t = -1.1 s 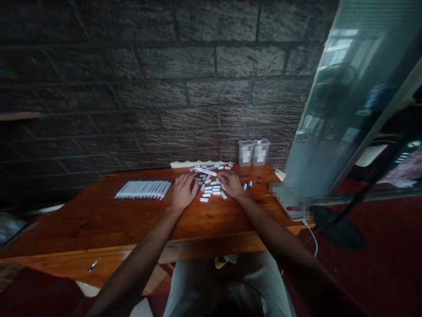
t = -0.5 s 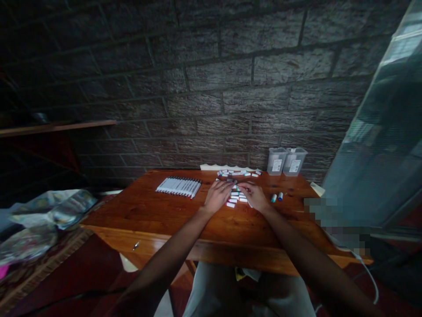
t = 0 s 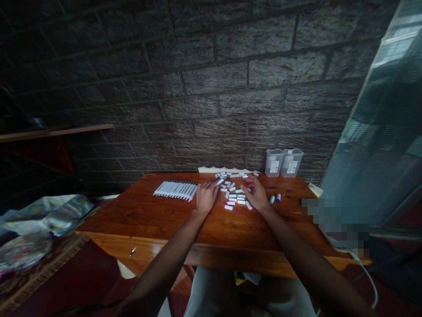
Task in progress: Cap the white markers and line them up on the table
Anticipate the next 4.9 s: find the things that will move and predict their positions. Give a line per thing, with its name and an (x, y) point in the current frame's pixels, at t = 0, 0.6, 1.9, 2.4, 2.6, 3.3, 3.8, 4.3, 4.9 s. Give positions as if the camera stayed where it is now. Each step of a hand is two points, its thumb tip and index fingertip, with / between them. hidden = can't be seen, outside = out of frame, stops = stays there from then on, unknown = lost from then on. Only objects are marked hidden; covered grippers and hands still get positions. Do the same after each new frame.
white marker: (216, 184) (201, 193) (196, 192) stops
white marker: (238, 174) (238, 174) (238, 174) (238, 174) (238, 174) (238, 174) (236, 175) (233, 176) (228, 182)
left hand: (218, 186)/(219, 181) (221, 193)/(212, 186) (215, 190)/(202, 186) (217, 191)/(207, 187) (221, 191)/(213, 186) (216, 187)/(210, 185) (215, 185)/(215, 181) (216, 185)/(218, 182) (223, 189)/(225, 186)
right hand: (243, 185)/(246, 175) (245, 186)/(245, 185) (244, 188)/(243, 190) (244, 188)/(242, 189) (244, 188)/(243, 190) (244, 188)/(243, 190) (237, 179)/(234, 174) (236, 178)/(235, 176) (232, 189)/(235, 188)

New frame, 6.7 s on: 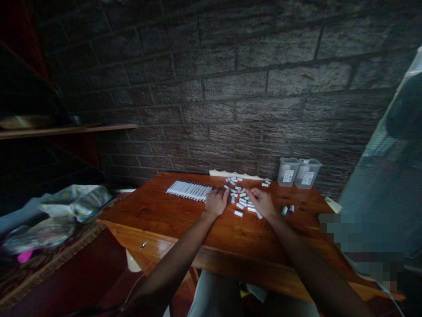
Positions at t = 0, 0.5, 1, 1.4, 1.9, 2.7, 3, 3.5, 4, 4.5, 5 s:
pile of white marker caps: (242, 199) (242, 199) (242, 199) (242, 199) (249, 200) (248, 195) (249, 195) (249, 195) (250, 196) (249, 193) (260, 198)
left hand: (228, 191)/(224, 193) (228, 191)/(225, 195) (227, 191)/(225, 190) (228, 191)/(224, 193) (247, 216)/(240, 189) (245, 181)/(244, 177) (246, 182)/(247, 177) (249, 198)/(244, 179) (254, 180)/(257, 185) (243, 218)/(245, 187) (257, 210)/(258, 187)
right hand: (247, 191)/(249, 198) (247, 191)/(249, 198) (262, 183)/(262, 185) (286, 225)/(280, 223) (270, 208)/(274, 197) (252, 183)/(250, 178) (247, 177)/(242, 180) (261, 226)/(261, 192) (254, 207)/(252, 182) (253, 183)/(249, 182) (266, 191)/(263, 187)

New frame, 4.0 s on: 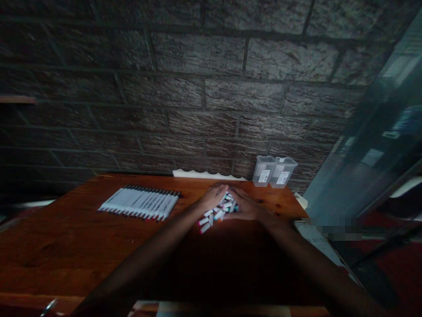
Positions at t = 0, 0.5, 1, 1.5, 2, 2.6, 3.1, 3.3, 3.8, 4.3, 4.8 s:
pile of white marker caps: (222, 209) (220, 204) (234, 216) (235, 220) (228, 218) (225, 213) (230, 218) (229, 218) (233, 220) stops
left hand: (228, 187)/(231, 191) (213, 239)/(216, 195) (231, 225)/(232, 194) (229, 217)/(223, 191) (233, 239)/(225, 195) (226, 220)/(215, 189) (228, 226)/(224, 195) (223, 225)/(219, 194) (215, 217)/(212, 205) (214, 211)/(203, 216) (209, 204)/(206, 208)
right hand: (227, 220)/(225, 188) (226, 190)/(222, 187) (242, 203)/(238, 195) (234, 235)/(244, 201) (228, 190)/(226, 187) (231, 186)/(227, 181) (237, 206)/(234, 197) (242, 201)/(240, 195) (247, 200)/(246, 206) (250, 200)/(250, 208) (248, 202)/(249, 210)

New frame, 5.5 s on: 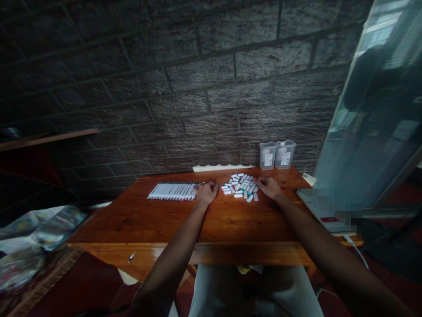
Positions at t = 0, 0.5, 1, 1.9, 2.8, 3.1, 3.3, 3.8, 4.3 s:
white marker: (198, 191) (198, 190) (202, 189) (209, 187) (218, 179) (220, 184) (222, 184) (228, 187) (203, 183)
white marker cap: hidden hidden hidden hidden hidden (243, 175) (242, 176) (237, 186) (196, 176)
left hand: (217, 185)/(215, 186) (219, 185)/(217, 186) (209, 187)/(213, 182) (215, 186)/(212, 184) (222, 181)/(223, 177) (230, 186)/(232, 180) (231, 186)/(232, 180) (235, 191)/(238, 182) (186, 172)/(200, 184)
right hand: (255, 179)/(257, 186) (255, 179)/(257, 186) (255, 180)/(256, 186) (255, 179)/(256, 185) (242, 183)/(239, 178) (246, 179)/(243, 171) (246, 179)/(243, 175) (241, 186)/(238, 186) (249, 180)/(249, 187)

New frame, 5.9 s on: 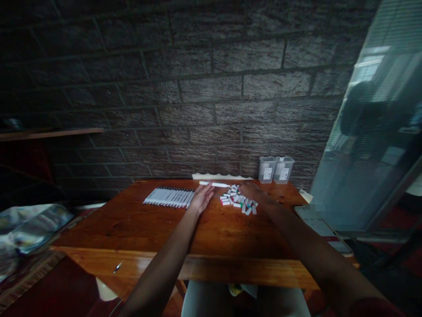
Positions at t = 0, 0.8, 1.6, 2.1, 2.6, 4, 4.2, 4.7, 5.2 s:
white marker: (214, 184) (225, 189) (227, 195) (217, 197) (214, 198) stops
left hand: (212, 184)/(210, 183) (223, 193)/(221, 188) (225, 198)/(229, 192) (226, 197)/(220, 201) (223, 194)/(220, 203) (222, 192)/(222, 190) (221, 192)/(220, 189) (219, 193)/(219, 193) (222, 195)/(221, 193)
right hand: (240, 191)/(240, 192) (250, 183)/(250, 181) (240, 193)/(237, 190) (244, 188)/(242, 194) (243, 190)/(241, 195) (243, 191)/(242, 198) (243, 191)/(242, 198) (240, 195)/(238, 197) (232, 206)/(229, 203)

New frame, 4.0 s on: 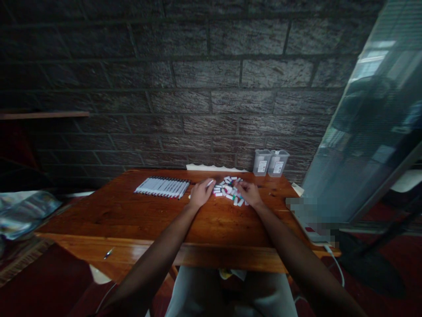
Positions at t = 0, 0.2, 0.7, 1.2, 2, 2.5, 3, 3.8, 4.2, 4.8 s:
white marker: (203, 188) (203, 188) (204, 187) (205, 189) (211, 187) (216, 189) (214, 190) (204, 185) stops
white marker cap: hidden hidden hidden hidden (235, 182) (228, 185) (223, 189) (214, 179) (213, 185) (213, 180)
left hand: (214, 184)/(215, 182) (214, 184)/(213, 181) (212, 185)/(212, 185) (214, 186)/(214, 185) (218, 188)/(219, 186) (222, 190)/(223, 191) (224, 192)/(226, 184) (215, 183)/(211, 183) (216, 184)/(211, 192) (214, 182)/(214, 185)
right hand: (236, 183)/(235, 190) (236, 183)/(235, 190) (233, 187)/(231, 189) (224, 198)/(221, 194) (234, 184)/(236, 181) (230, 187)/(231, 184) (229, 188)/(226, 188) (238, 179)/(234, 187) stops

